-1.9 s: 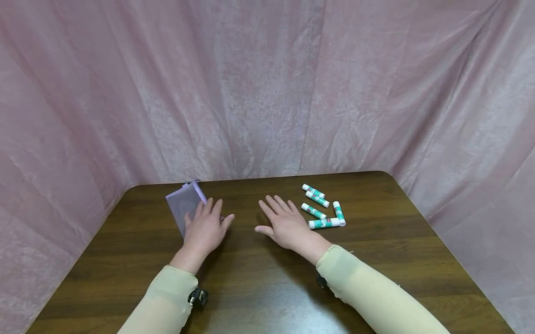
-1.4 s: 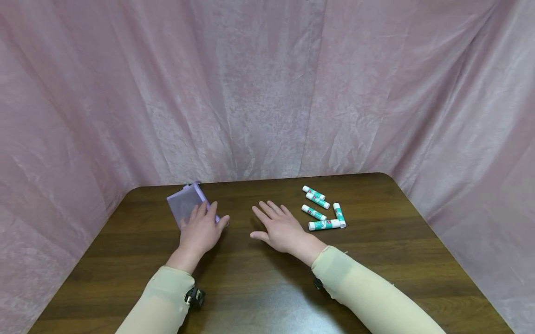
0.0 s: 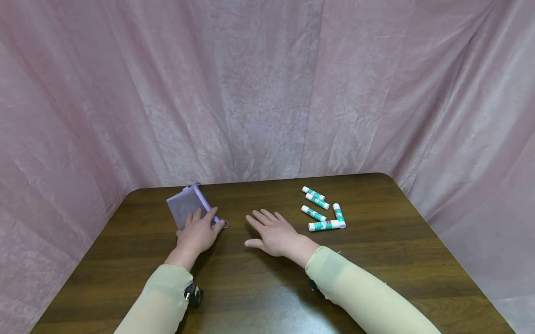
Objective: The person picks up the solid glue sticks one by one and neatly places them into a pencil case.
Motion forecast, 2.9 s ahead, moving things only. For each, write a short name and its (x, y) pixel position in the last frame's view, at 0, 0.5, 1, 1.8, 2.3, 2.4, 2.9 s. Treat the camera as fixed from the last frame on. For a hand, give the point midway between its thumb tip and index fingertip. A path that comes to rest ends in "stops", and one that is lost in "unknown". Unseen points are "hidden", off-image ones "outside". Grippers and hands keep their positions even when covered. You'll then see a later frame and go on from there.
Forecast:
purple mesh zipper pencil case: (191, 209) (193, 209) (200, 209) (215, 210) (224, 211) (226, 211) (235, 212)
left hand: (218, 214) (219, 216) (225, 216) (238, 222) (246, 224) (247, 225) (254, 228)

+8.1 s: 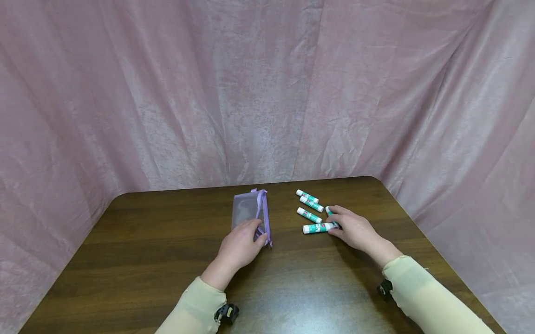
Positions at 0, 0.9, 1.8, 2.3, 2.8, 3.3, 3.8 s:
green and white glue stick: (318, 227) (315, 224) (308, 217) (299, 218) (288, 220) (278, 222) (271, 226)
right hand: (324, 229) (322, 223) (316, 221) (307, 221) (297, 222) (286, 223) (279, 225)

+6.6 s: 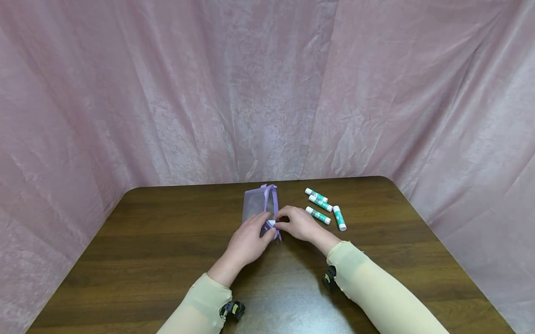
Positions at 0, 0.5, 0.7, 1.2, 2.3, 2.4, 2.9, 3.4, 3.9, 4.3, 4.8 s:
right hand: (272, 222) (271, 224) (271, 223) (270, 223) (284, 211) (286, 210) (299, 207) (310, 205) (320, 205) (327, 206) (331, 210)

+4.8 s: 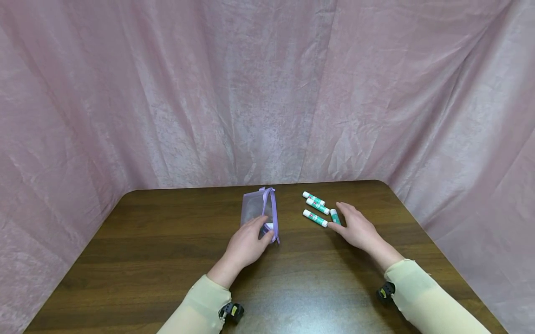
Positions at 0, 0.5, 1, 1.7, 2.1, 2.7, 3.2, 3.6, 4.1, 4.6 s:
green and white glue stick: (336, 219) (336, 219) (336, 220) (338, 220) (339, 219) (341, 218) (342, 217) (343, 217) (344, 214) (342, 210)
right hand: (329, 212) (332, 218) (334, 220) (338, 223) (340, 224) (344, 223) (348, 224) (349, 223) (351, 219) (349, 214)

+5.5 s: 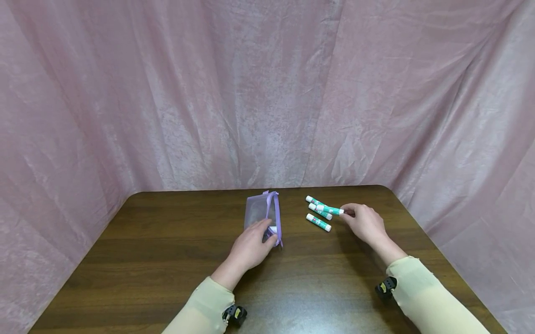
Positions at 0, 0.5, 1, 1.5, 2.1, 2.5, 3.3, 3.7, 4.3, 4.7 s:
green and white glue stick: (330, 210) (318, 209) (307, 211) (296, 213) (286, 217) (280, 219) (274, 221) (272, 223) stops
right hand: (337, 212) (326, 211) (315, 213) (304, 215) (294, 217) (287, 219) (276, 220) (271, 222) stops

